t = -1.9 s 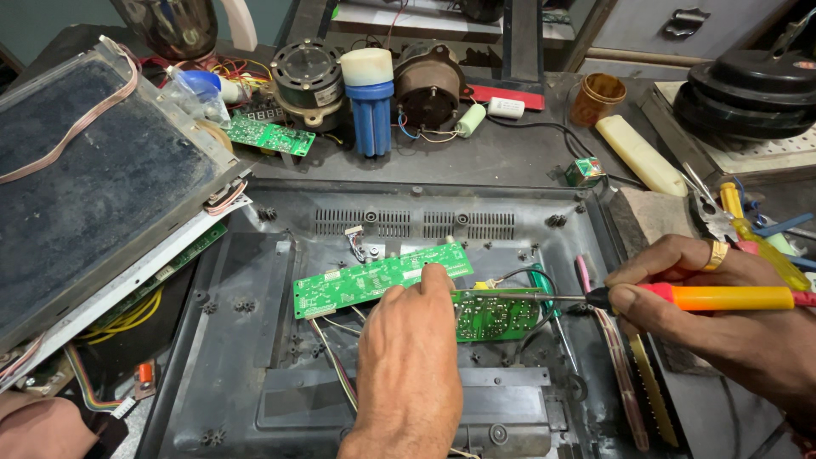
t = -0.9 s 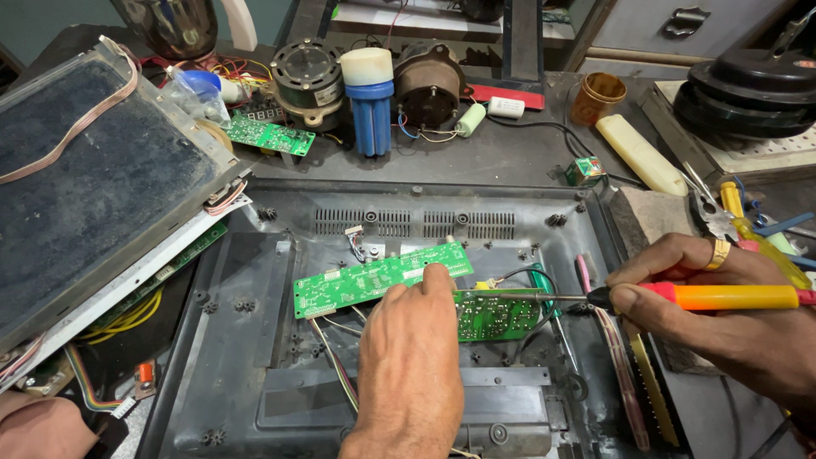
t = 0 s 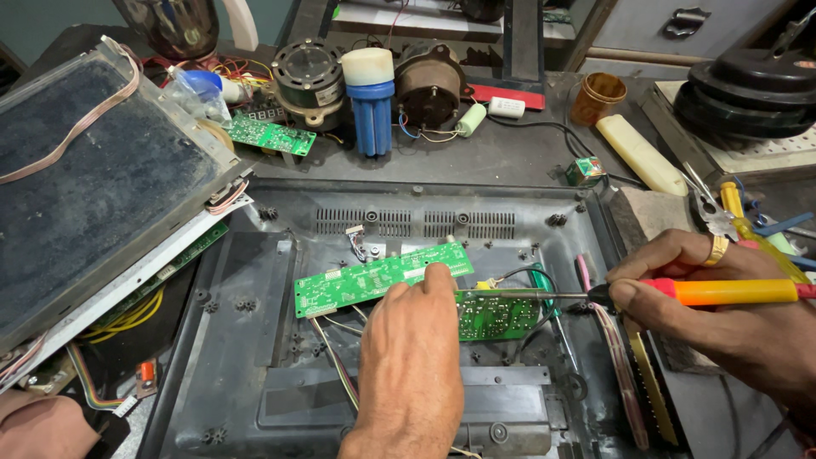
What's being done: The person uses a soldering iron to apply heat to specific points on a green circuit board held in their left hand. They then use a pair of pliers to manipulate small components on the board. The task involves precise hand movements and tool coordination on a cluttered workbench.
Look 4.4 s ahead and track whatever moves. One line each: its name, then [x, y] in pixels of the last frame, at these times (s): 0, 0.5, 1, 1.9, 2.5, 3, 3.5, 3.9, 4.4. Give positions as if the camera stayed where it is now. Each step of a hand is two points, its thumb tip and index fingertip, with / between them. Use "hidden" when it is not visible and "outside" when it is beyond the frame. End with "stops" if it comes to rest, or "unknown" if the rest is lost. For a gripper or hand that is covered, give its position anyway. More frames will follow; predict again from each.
orange and yellow soldering iron: [666, 292] [671, 294] [657, 291] [655, 296] outside outside outside outside outside
small green circuit board: [493, 315] [491, 310] [490, 311] [491, 312] [488, 306] [479, 308] stops
left hand: [427, 335]/[436, 298] [423, 334]/[427, 296] [429, 328]/[426, 297] [429, 327]/[428, 297] [432, 325]/[436, 286] [441, 333]/[428, 289] stops
right hand: [625, 293]/[631, 287] [636, 290]/[634, 285] [628, 285]/[625, 283] [620, 292]/[619, 287] outside outside outside outside [805, 250]/[805, 224]

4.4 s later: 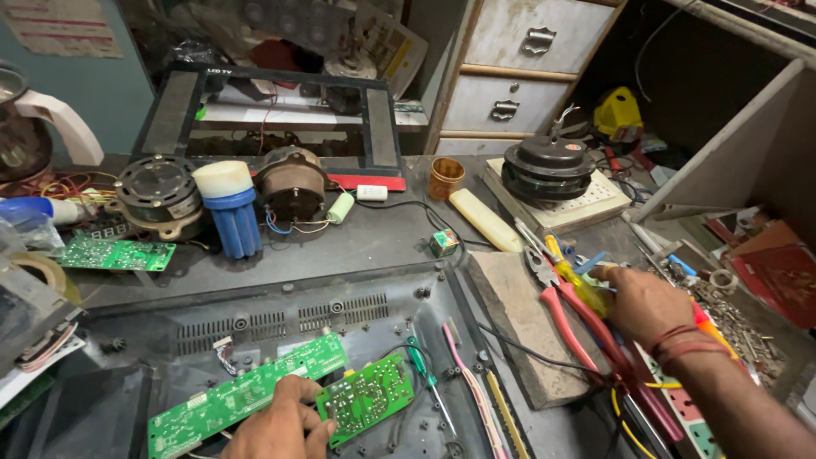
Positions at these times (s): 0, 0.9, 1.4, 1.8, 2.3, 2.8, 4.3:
small green circuit board: [366, 397] [354, 406] [347, 401] [348, 413] [323, 413] [306, 418] [297, 436]
blue-handled cutting pliers: [587, 268] [554, 275] [443, 349] [432, 380] [410, 399] [423, 388] [412, 412]
left hand: [329, 427]/[310, 387] [318, 432]/[304, 398] [319, 397]/[311, 383] [313, 388]/[318, 371] [232, 372]/[324, 352] [255, 357]/[318, 338] [238, 359]/[318, 359]
right hand: [598, 293]/[595, 272] [572, 281]/[559, 288] [442, 347]/[435, 332] [387, 401]/[399, 379] [362, 420]/[373, 399] [418, 375]/[399, 365] [375, 422]/[390, 386]

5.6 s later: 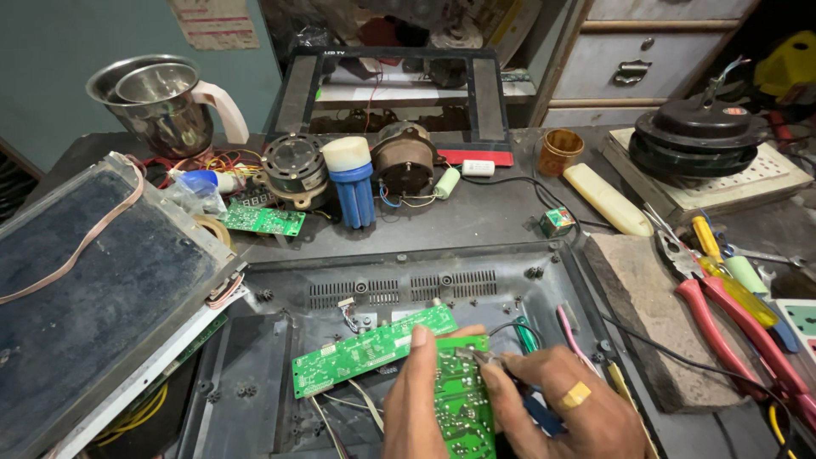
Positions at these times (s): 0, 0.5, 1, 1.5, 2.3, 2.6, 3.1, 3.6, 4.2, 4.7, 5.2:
small green circuit board: [460, 400] [448, 393] [457, 398] [448, 398] [450, 408] [486, 369] [448, 415] [429, 410] [441, 412] [458, 397] [434, 395]
blue-handled cutting pliers: [525, 395] [532, 397] [525, 411] [524, 399] [516, 410] [524, 409] [539, 406] [533, 404] [528, 407] [541, 392] [553, 379]
left hand: [431, 346]/[463, 324] [392, 329]/[456, 327] [413, 343]/[460, 326] [407, 335]/[461, 332] [421, 336]/[468, 345] [466, 363]/[487, 356] [454, 361]/[476, 338] [398, 321]/[459, 357] [415, 321]/[473, 350] [434, 331]/[473, 338] [386, 316]/[453, 325]
right hand: [489, 374]/[506, 361] [495, 376]/[515, 360] [491, 380]/[498, 374] [485, 381]/[503, 370] [481, 389]/[493, 377] [498, 396]/[505, 417] [497, 402]/[518, 373] [495, 400]/[515, 368] [487, 395]/[509, 372] [489, 390]/[493, 406] [526, 366]/[532, 359]

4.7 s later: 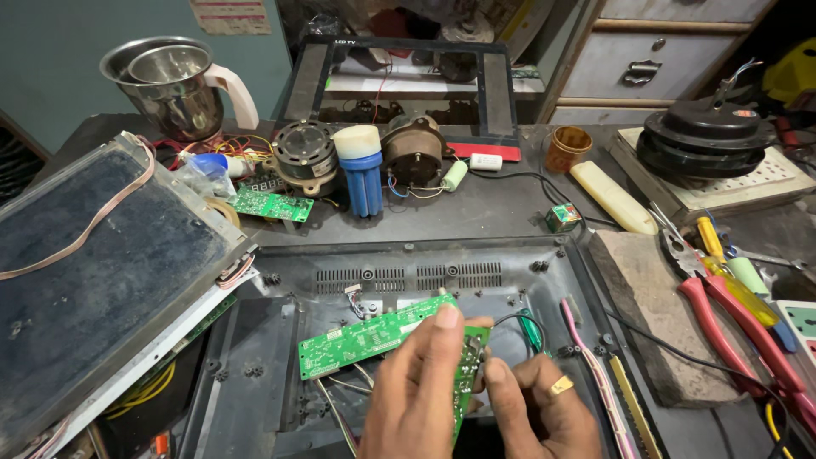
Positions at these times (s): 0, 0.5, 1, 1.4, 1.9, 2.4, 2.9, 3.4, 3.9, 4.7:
small green circuit board: [465, 380] [441, 378] [450, 382] [460, 382] [444, 378] [453, 384] [454, 383] [444, 378] [455, 382] [464, 385]
blue-handled cutting pliers: [547, 379] [559, 366] [543, 393] [536, 400] [547, 390] [539, 391] [558, 368] [551, 388] [541, 393] [537, 402]
left hand: [444, 314]/[481, 325] [396, 299]/[461, 311] [409, 309]/[467, 325] [433, 308]/[474, 319] [399, 303]/[457, 314] [414, 306]/[469, 322] [422, 310]/[468, 322] [400, 298]/[462, 312] [412, 310]/[470, 323] [442, 322]/[482, 336]
right hand: [494, 376]/[497, 393] [532, 353]/[539, 347] [501, 369]/[520, 354] [498, 359]/[507, 364] [506, 365]/[519, 354] [494, 371]/[508, 360] [521, 351]/[526, 351] [516, 363]/[521, 352] [501, 375]/[518, 364] [486, 381]/[510, 374]

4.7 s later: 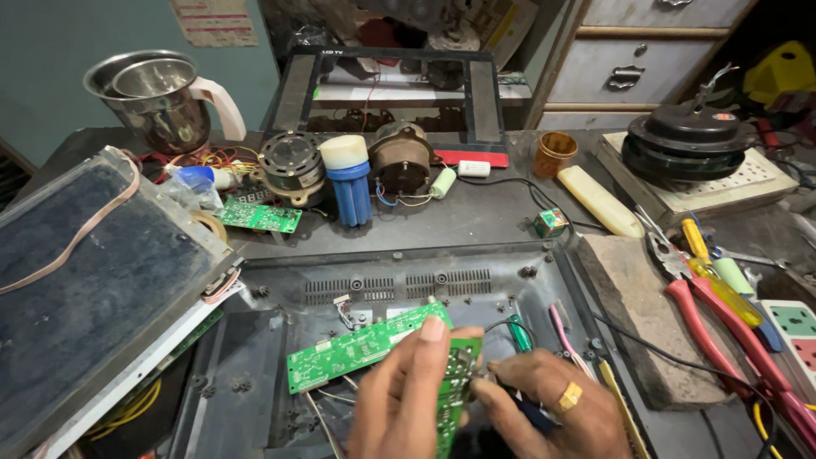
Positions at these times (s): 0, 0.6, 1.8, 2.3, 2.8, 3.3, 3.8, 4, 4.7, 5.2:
small green circuit board: [455, 391] [438, 396] [453, 388] [457, 386] [461, 385] [468, 365] [433, 377] [437, 377] [446, 395] [484, 357]
blue-handled cutting pliers: [528, 407] [511, 414] [531, 412] [530, 414] [533, 414] [540, 402] [547, 390] [531, 409] [533, 404] [526, 408]
left hand: [433, 329]/[473, 341] [416, 310]/[459, 333] [405, 327]/[459, 328] [413, 332]/[457, 326] [422, 336]/[458, 327] [439, 351]/[469, 333] [369, 323]/[433, 317] [379, 317]/[438, 305] [413, 323]/[465, 341] [461, 348]/[480, 338]
right hand: [477, 387]/[500, 379] [475, 388]/[485, 387] [488, 371]/[500, 366] [489, 369]/[497, 363] [488, 369]/[497, 362] [488, 366]/[492, 387] [508, 357]/[507, 362] [489, 374]/[499, 367] [481, 392]/[514, 376] [490, 381]/[495, 404]

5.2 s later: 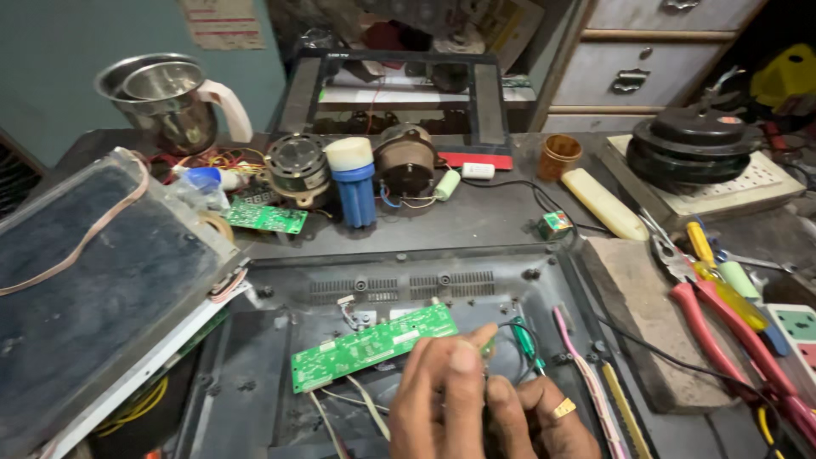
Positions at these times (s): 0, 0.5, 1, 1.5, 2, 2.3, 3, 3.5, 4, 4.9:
small green circuit board: [487, 357] [446, 394] [441, 374] [447, 382] [455, 382] [454, 385] [447, 380] [455, 387] stops
left hand: [464, 348]/[483, 338] [433, 315]/[469, 340] [393, 311]/[442, 312] [400, 315]/[462, 314] [420, 335]/[458, 320] [406, 323]/[467, 323] [397, 308]/[450, 310] [414, 313]/[468, 326] [433, 328]/[459, 319] [428, 309]/[478, 339]
right hand: [493, 382]/[497, 405] [474, 398]/[500, 388] [535, 358]/[518, 380] [495, 376]/[511, 371] [496, 374]/[513, 369] [495, 374]/[514, 368] [513, 358]/[523, 368] [490, 382]/[512, 367] [488, 385]/[514, 379] [491, 388]/[512, 369]

